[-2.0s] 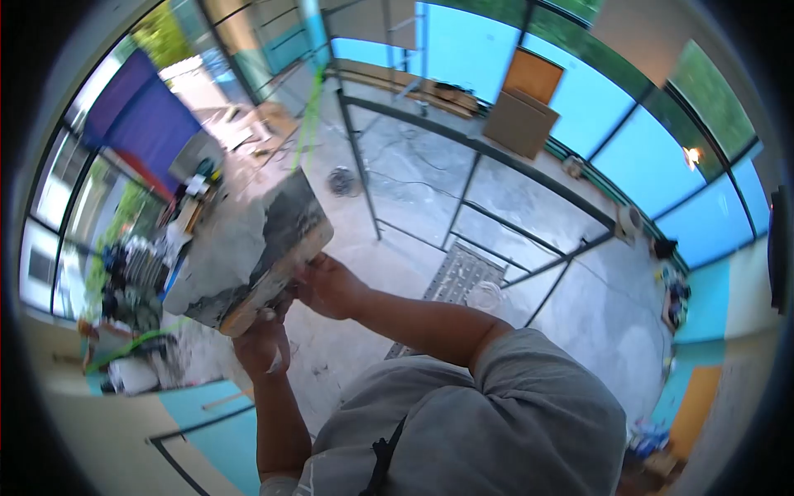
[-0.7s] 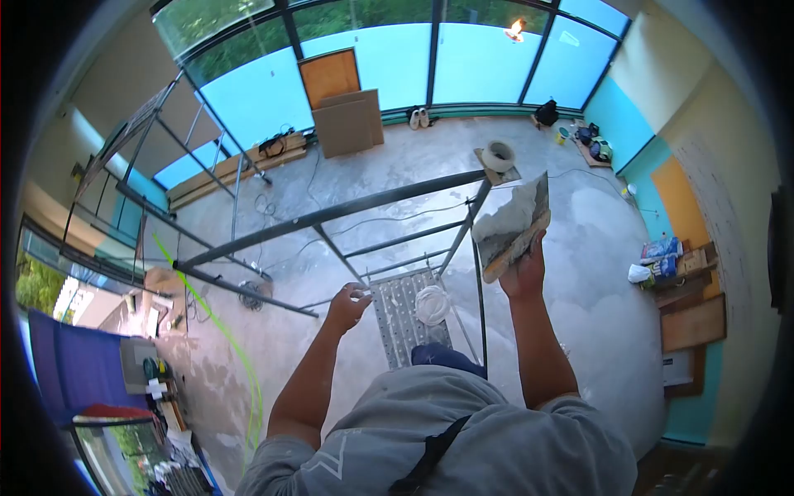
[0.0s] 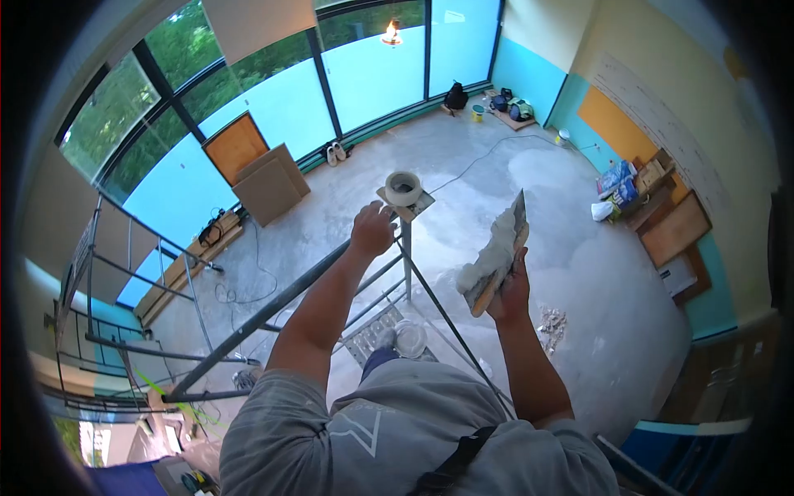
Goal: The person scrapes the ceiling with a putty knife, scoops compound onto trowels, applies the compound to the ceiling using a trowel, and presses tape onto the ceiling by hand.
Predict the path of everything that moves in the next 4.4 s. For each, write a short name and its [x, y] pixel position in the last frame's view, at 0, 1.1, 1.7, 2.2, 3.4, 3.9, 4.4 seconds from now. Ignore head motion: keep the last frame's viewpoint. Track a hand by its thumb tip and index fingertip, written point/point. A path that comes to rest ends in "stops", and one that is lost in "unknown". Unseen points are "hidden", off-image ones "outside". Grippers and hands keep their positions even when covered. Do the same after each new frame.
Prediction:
large wide trowel with wooden grip: [499, 257] [435, 227] [438, 222] [504, 292] outside outside outside
smaller dark steel trowel with wooden grip: [407, 202] [407, 202] [421, 199] [498, 254] outside outside outside
roll of white mesh tape: [402, 187] [381, 165] [387, 170] [410, 200] hidden hidden hidden
left hand: [393, 226]/[390, 207] [377, 177]/[373, 168] [381, 180]/[381, 171] [401, 206]/[416, 204] unknown
right hand: [526, 251]/[499, 236] [459, 224]/[438, 215] [460, 219]/[440, 212] [523, 299]/[508, 282] outside outside outside

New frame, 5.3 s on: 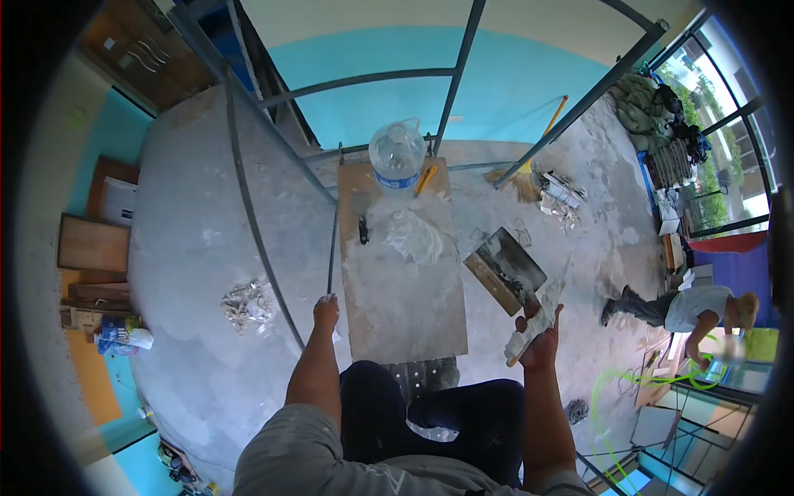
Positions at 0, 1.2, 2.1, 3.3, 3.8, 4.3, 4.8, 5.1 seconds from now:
large wide trowel with wooden grip: [535, 325] [522, 312] [522, 315] [529, 322] stops
smaller dark steel trowel with wooden grip: [505, 270] [498, 280] [498, 282] [510, 284] stops
plywood mixing board with compound: [401, 260] [401, 257] [400, 254] [399, 242] [400, 237] [411, 235] stops
left hand: [335, 297]/[333, 299] [339, 256]/[344, 269] [340, 256]/[336, 258] [441, 277]/[449, 264] [436, 273]/[446, 260] [453, 256]/[458, 240] [455, 251]/[457, 239] [357, 249]/[352, 251]
right hand: [561, 305]/[540, 295] [542, 304]/[524, 296] [544, 305]/[525, 297] [552, 314]/[535, 305] stops

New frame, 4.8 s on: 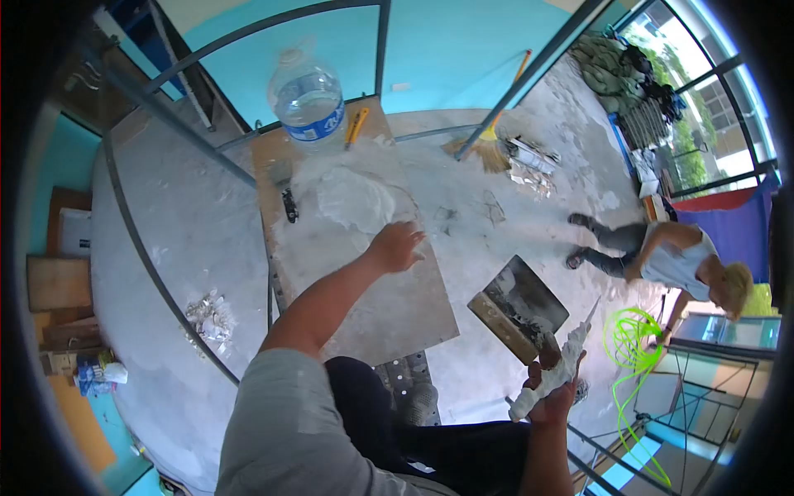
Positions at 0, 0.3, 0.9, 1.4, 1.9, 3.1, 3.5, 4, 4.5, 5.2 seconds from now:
large wide trowel with wooden grip: [558, 365] [558, 365] [556, 368] [551, 371] [549, 363] [550, 369] [557, 369] [683, 477] hidden hidden
smaller dark steel trowel with wooden grip: [517, 310] [518, 309] [515, 309] [508, 311] [503, 314] [505, 309] [507, 313] [676, 442] hidden hidden
plywood mixing board with compound: [351, 236] [344, 244] [338, 255] [338, 255] [325, 246] [310, 266] [315, 279] stops
left hand: [420, 254]/[420, 235] [280, 267]/[276, 269] [279, 265]/[272, 269] [279, 268]/[279, 270] [258, 252]/[258, 252] [374, 372]/[372, 366] [369, 369]/[365, 355] outside/[373, 487] unknown

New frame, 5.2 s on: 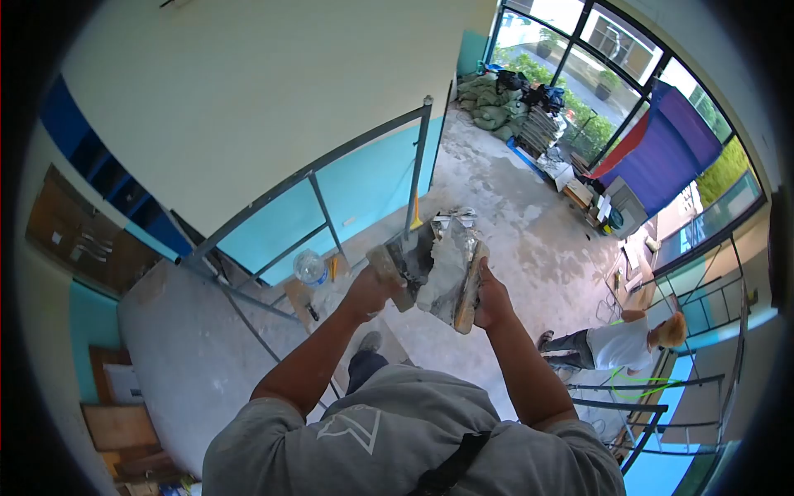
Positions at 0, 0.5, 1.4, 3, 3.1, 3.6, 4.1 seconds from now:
large wide trowel with wooden grip: [454, 275] [476, 229] [454, 217] [537, 303] [535, 301] [517, 247] [507, 260]
smaller dark steel trowel with wooden grip: [404, 262] [417, 209] [402, 171] hidden hidden hidden hidden
left hand: [403, 283]/[402, 272] [403, 224]/[411, 207] [382, 187]/[397, 182] unknown
right hand: [484, 260]/[458, 260] [504, 228]/[485, 215] [489, 220]/[476, 217] [560, 308]/[555, 287] [560, 304]/[554, 281] [546, 254]/[535, 234] [538, 262]/[526, 245]

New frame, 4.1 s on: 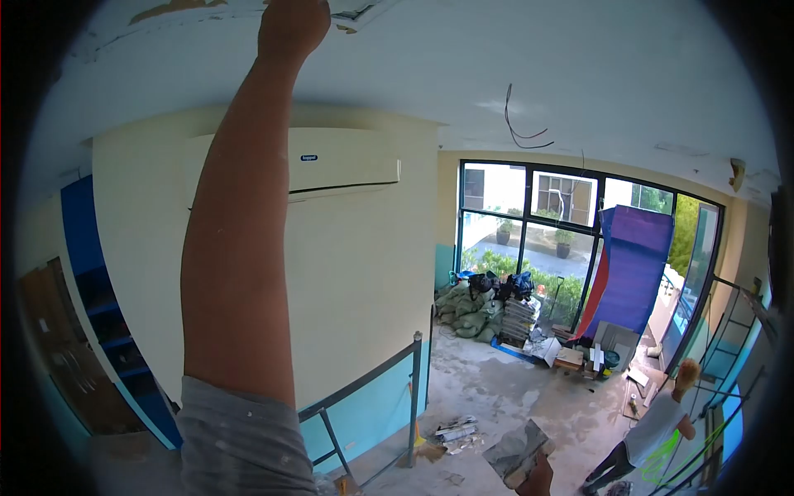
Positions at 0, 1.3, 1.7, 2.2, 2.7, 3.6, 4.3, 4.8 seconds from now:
large wide trowel with wooden grip: [519, 454] [491, 387] [468, 396] [485, 438] [509, 459] [519, 460] [525, 463] [532, 462]
smaller dark steel trowel with wooden grip: [347, 15] [429, 378] [415, 348] [303, 124] [342, 27] [286, 40] [295, 35] [351, 25]
left hand: outside [417, 383]/[414, 367] [398, 361]/[400, 354] [311, 125]/[302, 114] [328, 12]/[318, 2] [281, 46]/[263, 51] [292, 43]/[268, 52] [347, 37]/[349, 31]
right hand: [544, 446]/[531, 438] [495, 407]/[499, 392] [478, 406]/[480, 396] [504, 436]/[491, 425] [516, 460]/[526, 451] [521, 470]/[541, 460] [516, 482]/[528, 474] [533, 480]/[546, 470]

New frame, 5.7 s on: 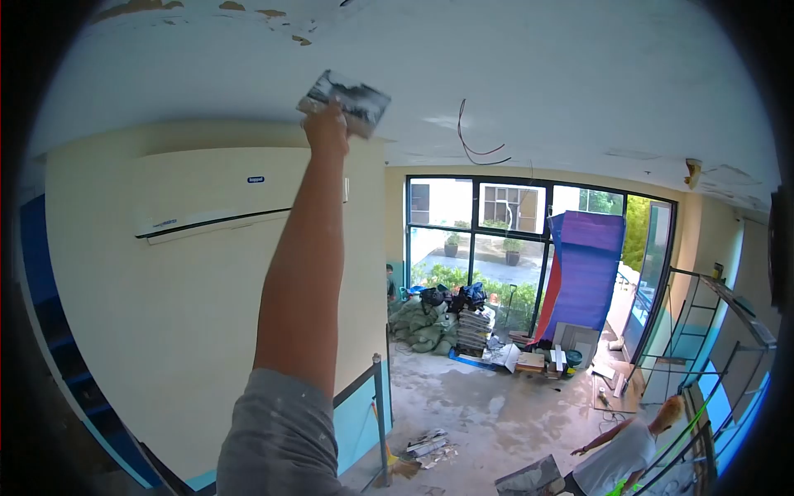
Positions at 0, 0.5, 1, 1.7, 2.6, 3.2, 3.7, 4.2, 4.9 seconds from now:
large wide trowel with wooden grip: [530, 479] [504, 463] [490, 466] [514, 448] [531, 427] [515, 446] [601, 480] [611, 490] [582, 481]
smaller dark steel trowel with wooden grip: [345, 103] [460, 422] [466, 476] [418, 469] [483, 431] [393, 91] [408, 6] [419, 14] outside
left hand: [342, 109]/[335, 104] [462, 440]/[450, 424] [443, 488]/[450, 477] [415, 474]/[401, 462] [472, 438]/[470, 426] [381, 104]/[355, 82] outside [419, 15]/[426, 12] outside
right hand: [548, 488]/[542, 480] [524, 456]/[511, 446] [511, 460]/[494, 453] [539, 445]/[526, 436] [531, 451]/[541, 429] [529, 456]/[529, 444] [603, 494]/[609, 485] outside outside/[590, 489]

